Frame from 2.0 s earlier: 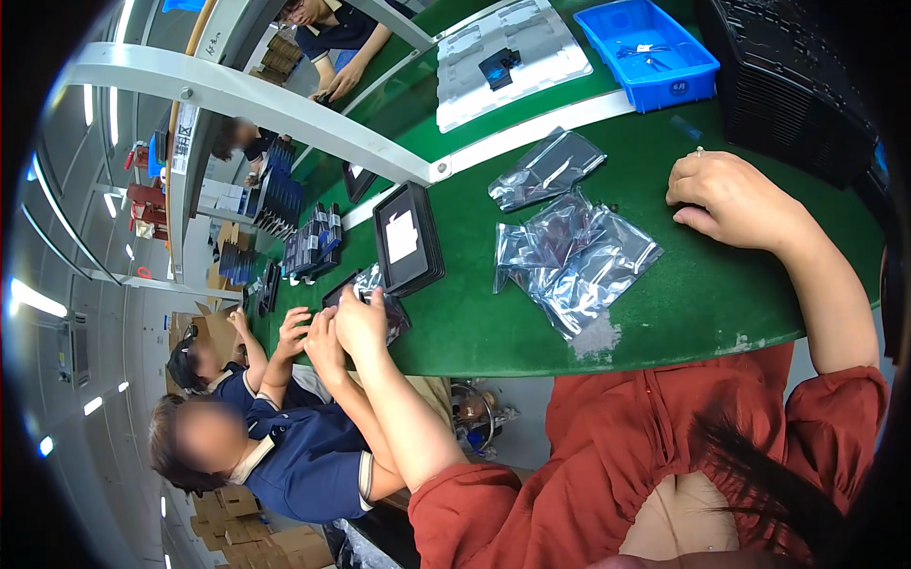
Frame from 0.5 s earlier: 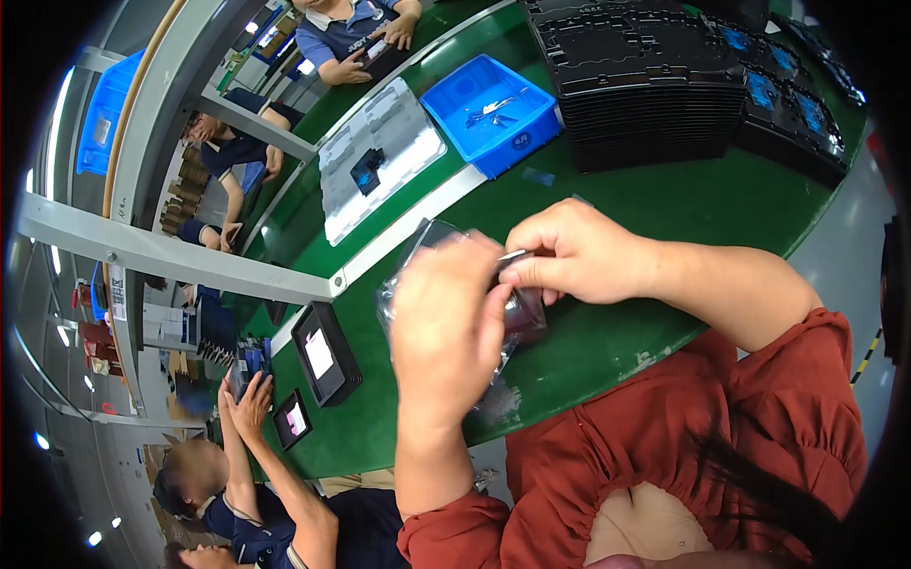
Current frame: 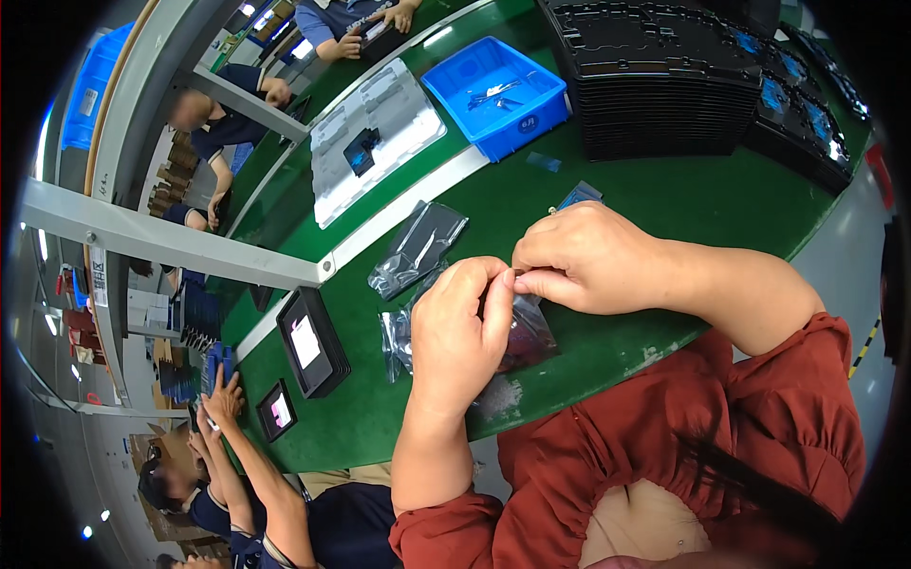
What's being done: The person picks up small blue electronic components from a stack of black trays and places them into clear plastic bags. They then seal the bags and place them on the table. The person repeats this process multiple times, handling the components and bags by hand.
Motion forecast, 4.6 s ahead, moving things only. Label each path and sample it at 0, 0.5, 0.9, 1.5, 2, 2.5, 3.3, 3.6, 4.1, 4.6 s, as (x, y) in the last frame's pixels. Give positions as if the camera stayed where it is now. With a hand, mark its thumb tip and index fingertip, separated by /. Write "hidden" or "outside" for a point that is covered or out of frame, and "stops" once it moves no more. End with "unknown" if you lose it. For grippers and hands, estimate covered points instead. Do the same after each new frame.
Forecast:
silver anti-static bag: (518, 324) (471, 342) (444, 311) (443, 309) (455, 305) (454, 306) (429, 318) (426, 308) (381, 283) (419, 289)
dark flat anti-static bag: (419, 249) (419, 249) (419, 249) (419, 249) (419, 249) (419, 249) (419, 249) (419, 249) (351, 220) (358, 232)
bunch of empty silver bags: (404, 339) (404, 339) (404, 339) (404, 339) (404, 339) (404, 339) (404, 339) (404, 339) (488, 348) (481, 345)
left hand: (507, 276)/(501, 276) (465, 256)/(470, 267) (400, 238)/(413, 241) (417, 241)/(411, 222) (427, 243)/(415, 219) (423, 242)/(409, 218) (421, 272)/(408, 254) (421, 270)/(393, 243) (498, 350)/(440, 264) (471, 320)/(466, 266)
right hand: (524, 285)/(534, 272) (583, 386)/(591, 371) (514, 215)/(503, 210) (485, 274)/(473, 267) (491, 266)/(475, 259) (489, 272)/(476, 257) (553, 183)/(558, 186) (555, 186)/(549, 173) (432, 216)/(414, 202) (406, 221)/(403, 219)

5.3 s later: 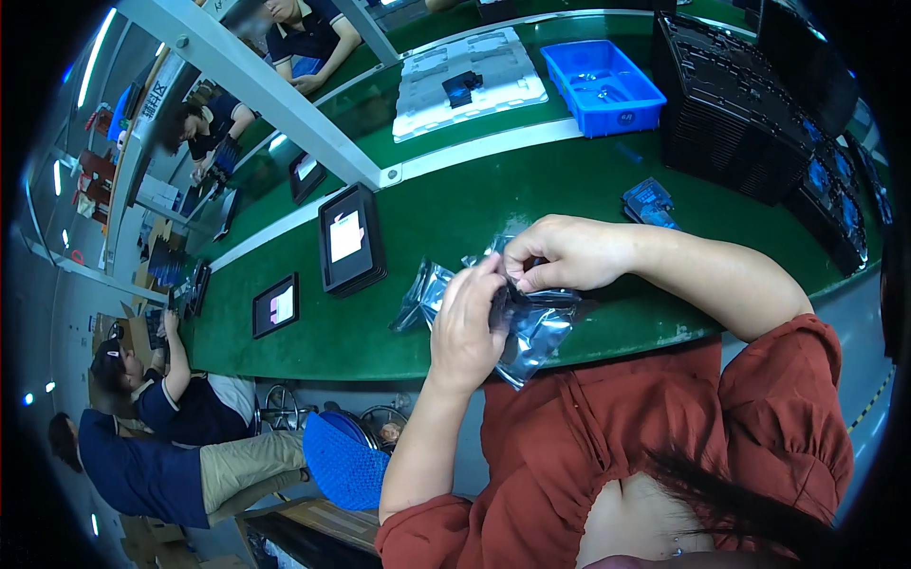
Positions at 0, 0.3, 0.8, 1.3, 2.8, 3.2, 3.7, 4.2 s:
dark flat anti-static bag: (524, 302) (519, 325) (518, 338) (516, 343) hidden hidden hidden hidden
bunch of empty silver bags: (530, 339) (530, 339) (530, 339) (503, 319) hidden hidden hidden hidden
small blue component: (461, 88) (461, 88) (461, 88) (461, 88) (461, 88) (467, 87) (464, 97) (453, 112)
left hand: (504, 305)/(506, 273) (495, 310)/(503, 294) (494, 319)/(500, 306) (497, 330)/(487, 301) outside (530, 345)/(546, 329) (630, 337)/(652, 318) (614, 289)/(622, 279)
right hand: (521, 290)/(524, 281) (525, 307)/(524, 298) (541, 310)/(526, 305) (458, 280)/(453, 276) (525, 316)/(515, 311) (497, 115)/(480, 97) (471, 118)/(457, 86) (469, 129)/(463, 98)

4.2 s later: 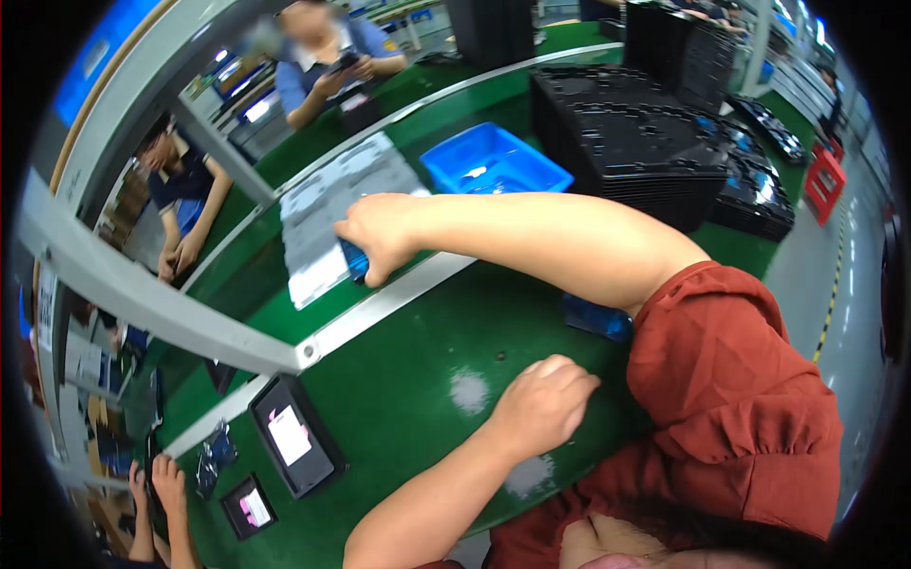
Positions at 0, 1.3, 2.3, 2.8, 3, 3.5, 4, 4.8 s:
black molded tray: (633, 121) (633, 121) (635, 127) (645, 100) (701, 96) (736, 158) (732, 168) (748, 167)
small blue component: (354, 257) (640, 73) (639, 85) (640, 47) (703, 56) (746, 126) (745, 141) (755, 143)
small blue component: hidden (606, 137) (606, 137) (608, 114) (670, 93) (713, 163) (711, 172) (736, 172)
small blue component: hidden (684, 133) (684, 133) (687, 98) (738, 108) (762, 175) (763, 189) (775, 189)
small blue component: hidden hidden (577, 84) (580, 65) (648, 47) (706, 117) (705, 125) (716, 127)
left hand: (583, 397)/(589, 387) (566, 389)/(576, 376) (568, 383)/(577, 374) (565, 378)/(572, 370) (565, 376)/(574, 369) (561, 376)/(570, 370) (562, 377)/(572, 369) (572, 372)/(580, 363)
right hand: (377, 277)/(360, 239) (647, 104)/(620, 54) (687, 138)/(691, 120) (707, 96)/(698, 72) (758, 118)/(749, 98) (781, 179)/(779, 162) (778, 199)/(778, 190) (617, 339)/(561, 295)

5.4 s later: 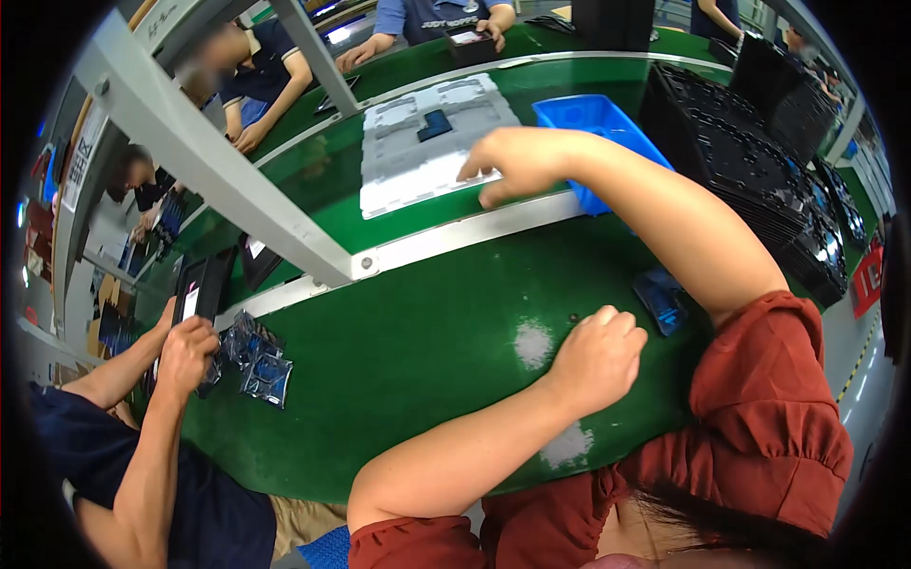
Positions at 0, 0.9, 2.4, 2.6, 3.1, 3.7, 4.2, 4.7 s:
small blue component: (660, 300) hidden (657, 306) (651, 309) (698, 287) (647, 348) (737, 138) (694, 76)
small blue component: (656, 283) (656, 283) (656, 283) (656, 283) (656, 283) (640, 355) (724, 141) (694, 150)
small blue component: (434, 125) (434, 184) (664, 302) (662, 305) (721, 283) (663, 343) (750, 137) (699, 74)
left hand: (632, 353)/(637, 343) (638, 351)/(642, 341) (611, 326)/(614, 323) (606, 323)/(611, 320) (595, 324)/(601, 321) stops
right hand: (490, 203)/(465, 178) (435, 169)/(449, 147) (686, 323)/(652, 257) (674, 330)/(642, 270) (718, 317)/(701, 228) (667, 368)/(648, 302) (749, 175)/(731, 91) (702, 105)/(681, 56)

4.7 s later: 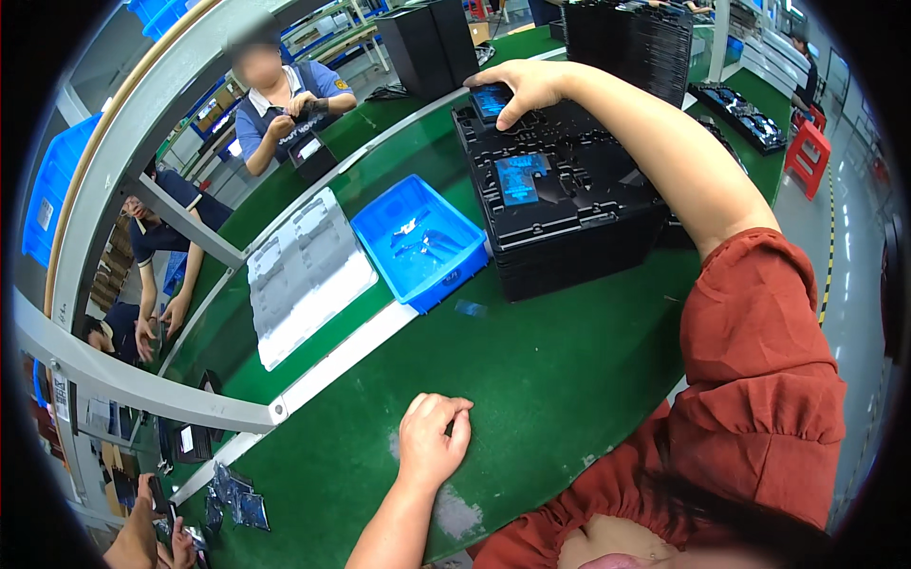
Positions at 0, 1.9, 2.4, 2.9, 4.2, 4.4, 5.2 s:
black molded tray: (555, 164) hidden hidden (570, 123) (568, 121) (627, 110) (688, 157)
small blue component: (491, 100) hidden hidden hidden (499, 98) (562, 69) (647, 119)
small blue component: (521, 178) hidden hidden (561, 138) (505, 137) (586, 117) (660, 166)
small blue component: (491, 97) hidden hidden (625, 137) (609, 121) (673, 119) (717, 175)
bunch of bagged blue components: (235, 501) (235, 501) (245, 494) (337, 483) (360, 464) (367, 458) (417, 425)
silver bag with blue component: hidden hidden hidden (267, 482) (300, 443) (313, 435) (351, 423)
left hand: (461, 411)/(465, 409) (247, 449)/(238, 442) (226, 480)/(210, 487) (320, 471)/(280, 464) (304, 477)/(288, 456) (349, 468)/(317, 448) (399, 456)/(353, 436)

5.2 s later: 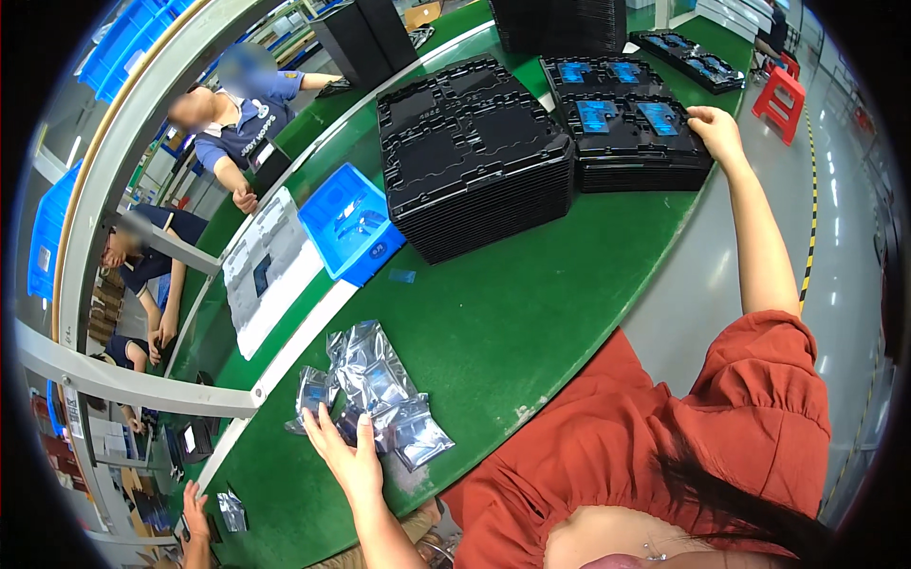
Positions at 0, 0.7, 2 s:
black molded tray: (623, 102) (582, 142) hidden
small blue component: (574, 71) (537, 113) hidden
small blue component: (595, 115) (567, 152) hidden
small blue component: (658, 117) (623, 154) hidden
bunch of bagged blue components: (373, 391) (367, 392) (349, 413)
silver bag with blue component: (313, 394) (308, 404) (273, 412)
left hand: (359, 421)/(318, 407) (380, 408)/(379, 384) (286, 443)/(283, 438)
right hand: (691, 121)/(688, 110) (543, 289)/(511, 265) (367, 403)/(358, 396)

